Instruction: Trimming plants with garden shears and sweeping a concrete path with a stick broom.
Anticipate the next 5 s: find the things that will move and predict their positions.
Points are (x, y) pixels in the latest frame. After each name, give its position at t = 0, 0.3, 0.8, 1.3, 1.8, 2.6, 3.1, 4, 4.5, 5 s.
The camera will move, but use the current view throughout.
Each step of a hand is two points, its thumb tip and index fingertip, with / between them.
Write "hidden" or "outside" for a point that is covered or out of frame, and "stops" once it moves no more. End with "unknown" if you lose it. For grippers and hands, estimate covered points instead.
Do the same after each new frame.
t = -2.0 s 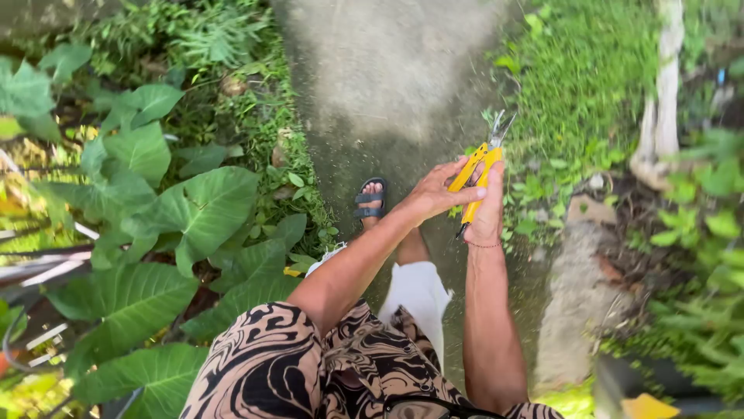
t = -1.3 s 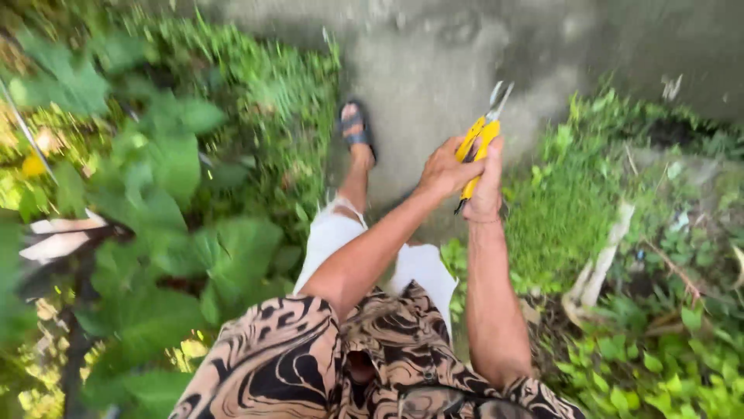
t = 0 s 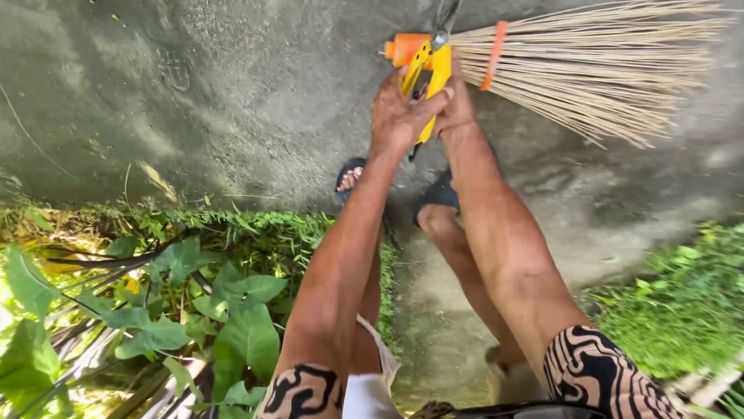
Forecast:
yellow garden shears: (429, 68) (425, 65) (688, 320) outside outside outside outside outside outside outside
stick broom with orange handle: (558, 64) (555, 60) outside outside outside outside outside outside outside outside
left hand: (444, 99)/(416, 72) (443, 99)/(399, 70) (732, 389)/(636, 293) outside outside outside outside outside outside outside
right hand: (465, 39)/(441, 38) (461, 40)/(446, 51) (734, 298)/(701, 265) outside outside outside outside outside outside outside

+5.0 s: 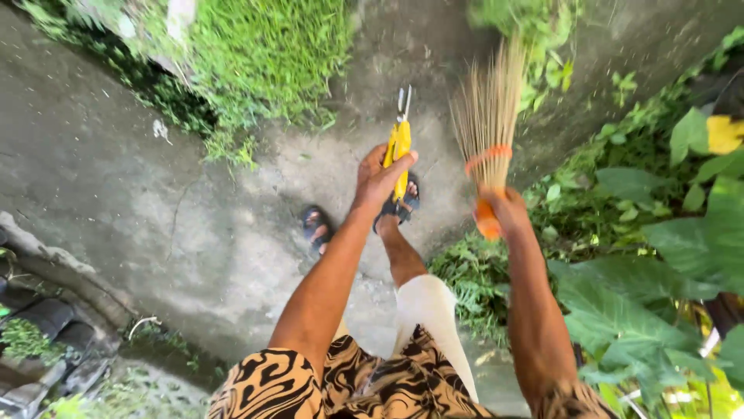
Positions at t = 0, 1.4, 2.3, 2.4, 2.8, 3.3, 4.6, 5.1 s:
yellow garden shears: (400, 142) outside hidden hidden hidden hidden hidden hidden
stick broom with orange handle: (488, 126) outside hidden hidden hidden hidden hidden hidden
left hand: (418, 159)/(404, 157) outside unknown
right hand: (476, 191)/(482, 194) outside unknown

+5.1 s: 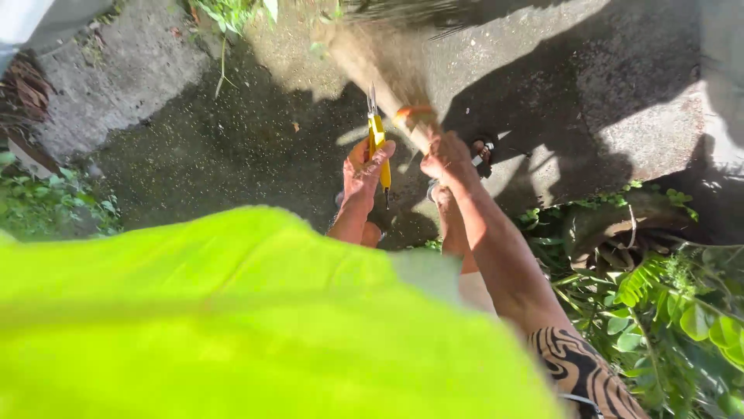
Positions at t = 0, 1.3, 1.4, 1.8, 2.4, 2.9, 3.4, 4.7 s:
yellow garden shears: (377, 135) (143, 206) (129, 201) (53, 109) outside outside outside outside
stick broom with orange handle: (393, 81) (101, 175) (23, 237) stops
large taro leaf with long pale stalk: (232, 320) (232, 320) (232, 320) (232, 320) outside outside outside (29, 231)
left hand: (393, 141)/(379, 139) (149, 224)/(163, 204) (130, 216)/(145, 190) (72, 157)/(64, 103) outside outside outside outside
right hand: (430, 157)/(436, 152) (259, 187)/(247, 162) (200, 213)/(204, 178) (114, 177)/(86, 147) outside outside outside outside

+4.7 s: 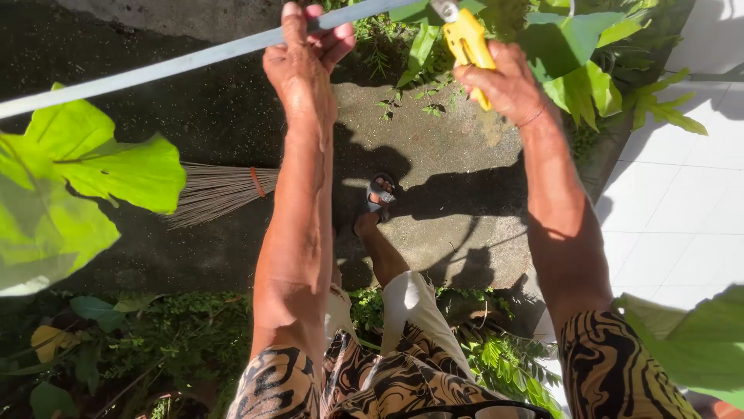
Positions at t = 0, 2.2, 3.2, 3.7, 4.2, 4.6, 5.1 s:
yellow garden shears: (466, 41) (371, 148) (400, 91) (385, 78) (385, 82) (376, 64) (374, 78)
large taro leaf with long pale stalk: (23, 134) (237, 212) stops
bunch of leafy weed sprigs: hidden hidden (353, 56) (338, 55) (339, 54) (341, 53) (310, 65)
left hand: (286, 17)/(313, 17) (384, 153)/(369, 155) (380, 55)/(355, 53) (363, 50)/(355, 49) (355, 49)/(357, 56) (363, 52)/(363, 51) (321, 60)/(322, 64)
right hand: (459, 75)/(462, 71) (379, 179)/(376, 170) (403, 104)/(396, 97) (392, 90)/(380, 84) (385, 90)/(377, 88) (373, 68)/(371, 70) (375, 92)/(369, 87)

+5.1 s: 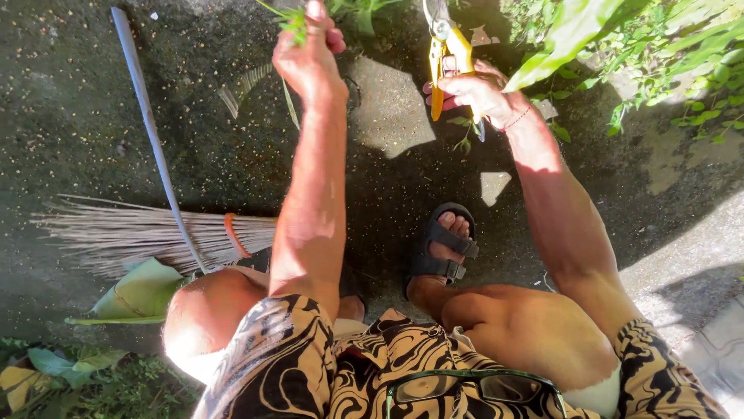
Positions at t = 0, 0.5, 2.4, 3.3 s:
yellow garden shears: (449, 54) (359, 83) (362, 104) (357, 125)
left hand: (321, 9)/(327, 19) (363, 101)/(384, 83) (384, 86)/(380, 100) (372, 120)/(377, 121)
right hand: (448, 86)/(434, 73) (373, 105)/(369, 110) (385, 79)/(375, 99) unknown

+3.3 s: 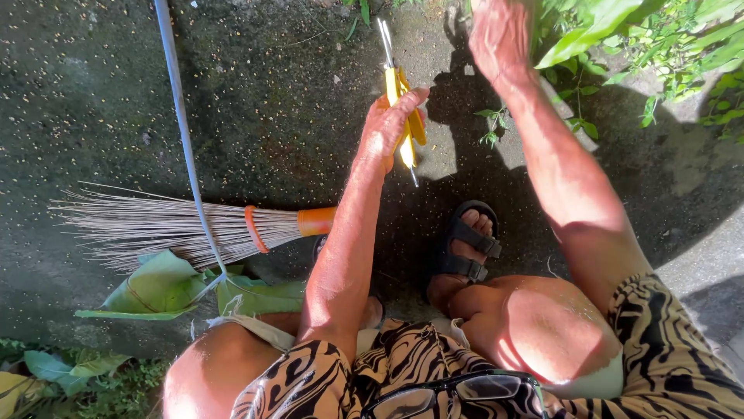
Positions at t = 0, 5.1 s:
yellow garden shears: (400, 102) (350, 114)
left hand: (419, 94)/(418, 102) (361, 104)/(370, 111)

